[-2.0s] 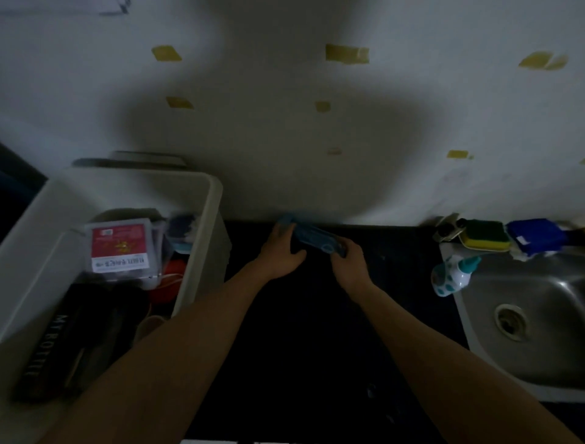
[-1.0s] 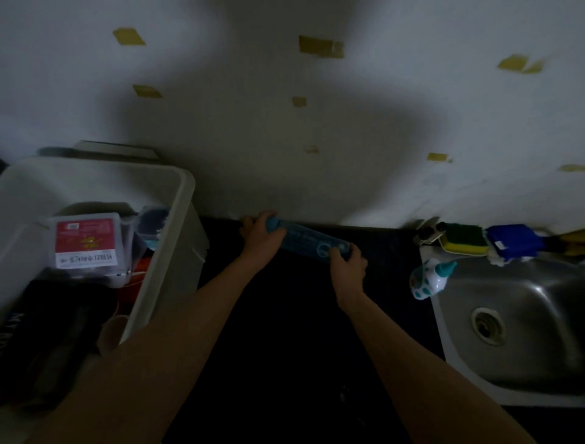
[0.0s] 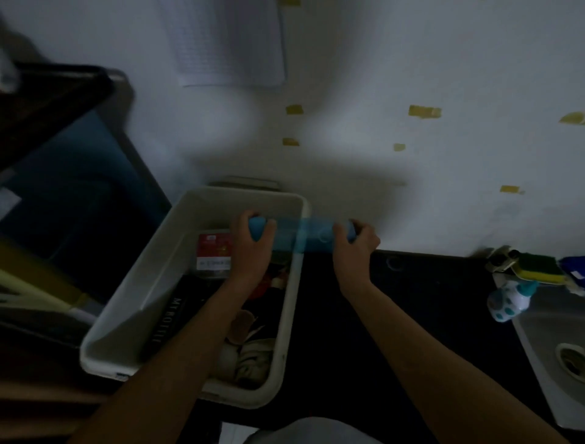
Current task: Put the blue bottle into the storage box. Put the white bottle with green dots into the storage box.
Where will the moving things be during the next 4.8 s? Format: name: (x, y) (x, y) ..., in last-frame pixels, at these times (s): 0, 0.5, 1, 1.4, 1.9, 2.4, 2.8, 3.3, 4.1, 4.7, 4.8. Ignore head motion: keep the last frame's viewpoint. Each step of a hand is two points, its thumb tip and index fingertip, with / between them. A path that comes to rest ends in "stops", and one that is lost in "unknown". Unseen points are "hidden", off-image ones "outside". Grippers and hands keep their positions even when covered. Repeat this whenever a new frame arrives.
translucent blue bottle: (303, 234) (218, 246) (227, 267) (235, 290) (236, 294) (229, 324) (217, 336) stops
left hand: (271, 222)/(262, 216) (196, 237)/(184, 236) (216, 259)/(205, 259) (233, 286)/(222, 293) (227, 300)/(234, 291) (229, 317)/(224, 313) (236, 298)/(237, 293) (282, 248)/(283, 240) (467, 282)/(466, 265) (506, 309)/(502, 280) (503, 308)/(500, 278)
right hand: (338, 224)/(349, 223) (238, 256)/(270, 226) (243, 271)/(277, 244) (242, 288)/(244, 279) (236, 298)/(255, 279) (237, 319)/(251, 308) (235, 291)/(235, 296) (280, 242)/(285, 229) (479, 286)/(484, 271) (541, 296)/(548, 277) (534, 293)/(538, 275)

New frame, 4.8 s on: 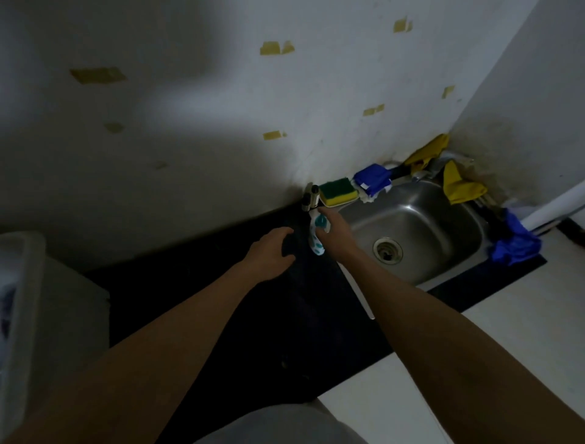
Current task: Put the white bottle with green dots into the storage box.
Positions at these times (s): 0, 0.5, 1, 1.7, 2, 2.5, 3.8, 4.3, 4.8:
white bottle with green dots: (318, 233) (308, 232) (287, 250) (288, 257) (278, 256) (234, 253) outside (29, 329) (49, 335)
left hand: (295, 256)/(289, 227) (293, 258)/(287, 231) (276, 262)/(275, 242) (269, 266)/(267, 252) (260, 252)/(258, 247) (188, 236)/(199, 236) outside outside outside
right hand: (318, 228)/(320, 209) (310, 232)/(312, 221) (293, 254)/(295, 237) (292, 264)/(298, 237) (284, 265)/(291, 239) (227, 268)/(238, 246) outside outside/(4, 322) outside/(24, 321)

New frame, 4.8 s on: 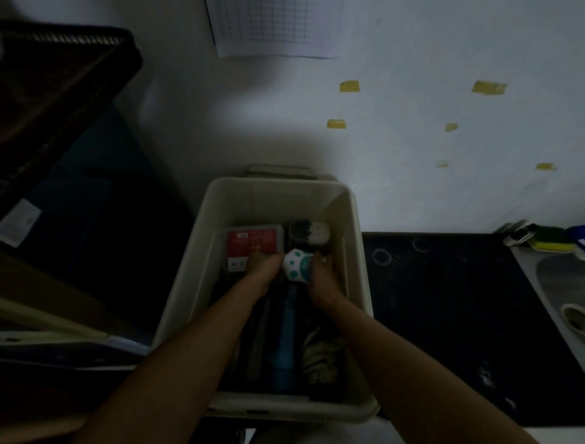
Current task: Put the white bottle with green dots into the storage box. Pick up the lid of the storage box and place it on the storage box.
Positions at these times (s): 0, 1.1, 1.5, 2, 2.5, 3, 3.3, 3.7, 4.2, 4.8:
left hand: (283, 259)/(277, 257) (278, 271)/(272, 262) (270, 269)/(270, 263) (283, 313)/(279, 292) outside outside outside outside outside outside
right hand: (304, 258)/(316, 248) (299, 293)/(310, 261) (291, 287)/(288, 263) (296, 326)/(283, 292) outside/(224, 443) outside outside outside outside outside

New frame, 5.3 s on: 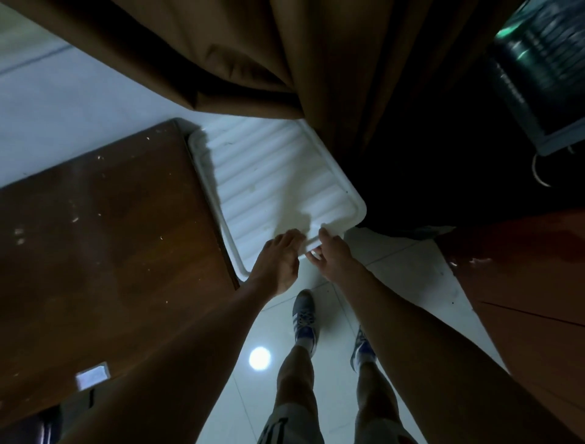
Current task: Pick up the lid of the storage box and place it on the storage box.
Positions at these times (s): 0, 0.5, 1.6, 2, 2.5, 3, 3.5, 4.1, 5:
white ribbed box lid: (274, 188) (318, 230) outside outside outside outside outside outside outside
left hand: (292, 256)/(302, 233) (360, 266)/(374, 235) outside outside outside outside outside outside outside
right hand: (315, 232)/(313, 237) (401, 263)/(394, 264) outside outside outside outside outside outside outside

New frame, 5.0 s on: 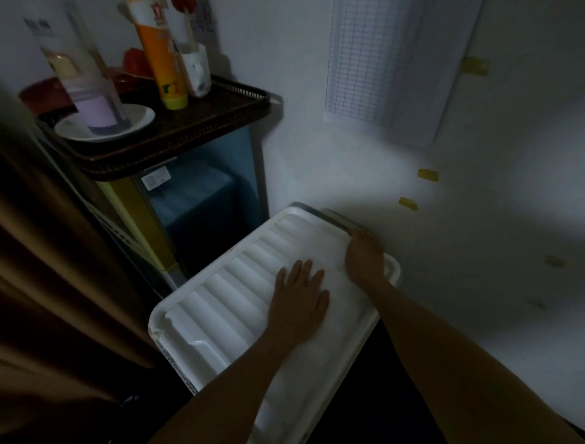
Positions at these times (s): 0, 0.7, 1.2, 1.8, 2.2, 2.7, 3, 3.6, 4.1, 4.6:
white ribbed box lid: (274, 316) (276, 333) (286, 359) (317, 389) (309, 390) (312, 390) (309, 392) (318, 388) (323, 388) (325, 387)
white plastic storage box: (315, 212) (349, 238) outside outside outside outside outside outside outside outside
left hand: (326, 289)/(320, 269) (328, 316)/(329, 290) (339, 362)/(356, 342) (350, 394)/(384, 386) outside/(383, 403) outside/(386, 405) outside/(387, 406) outside/(386, 407) (304, 361)/(310, 338) (262, 306)/(248, 286)
right hand: (356, 245)/(352, 233) (374, 275)/(374, 259) (423, 351)/(425, 333) outside outside outside outside outside outside (435, 403)/(489, 420)

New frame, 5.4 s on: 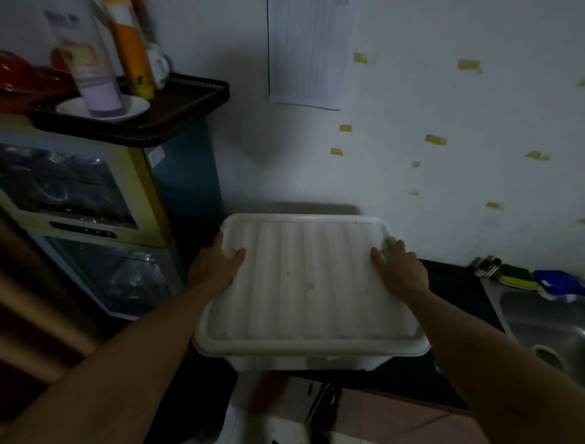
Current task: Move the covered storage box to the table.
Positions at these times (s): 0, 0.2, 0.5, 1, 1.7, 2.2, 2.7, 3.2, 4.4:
white ribbed box lid: (309, 282) (288, 290) (244, 321) outside outside hidden hidden hidden hidden
white plastic storage box: (309, 363) (287, 379) (258, 425) outside outside hidden hidden hidden hidden
left hand: (245, 247)/(225, 232) (219, 255)/(202, 240) (154, 300)/(126, 279) outside unknown
right hand: (374, 251)/(395, 251) (357, 254)/(377, 251) (313, 268)/(335, 261) (220, 348)/(247, 323) outside unknown

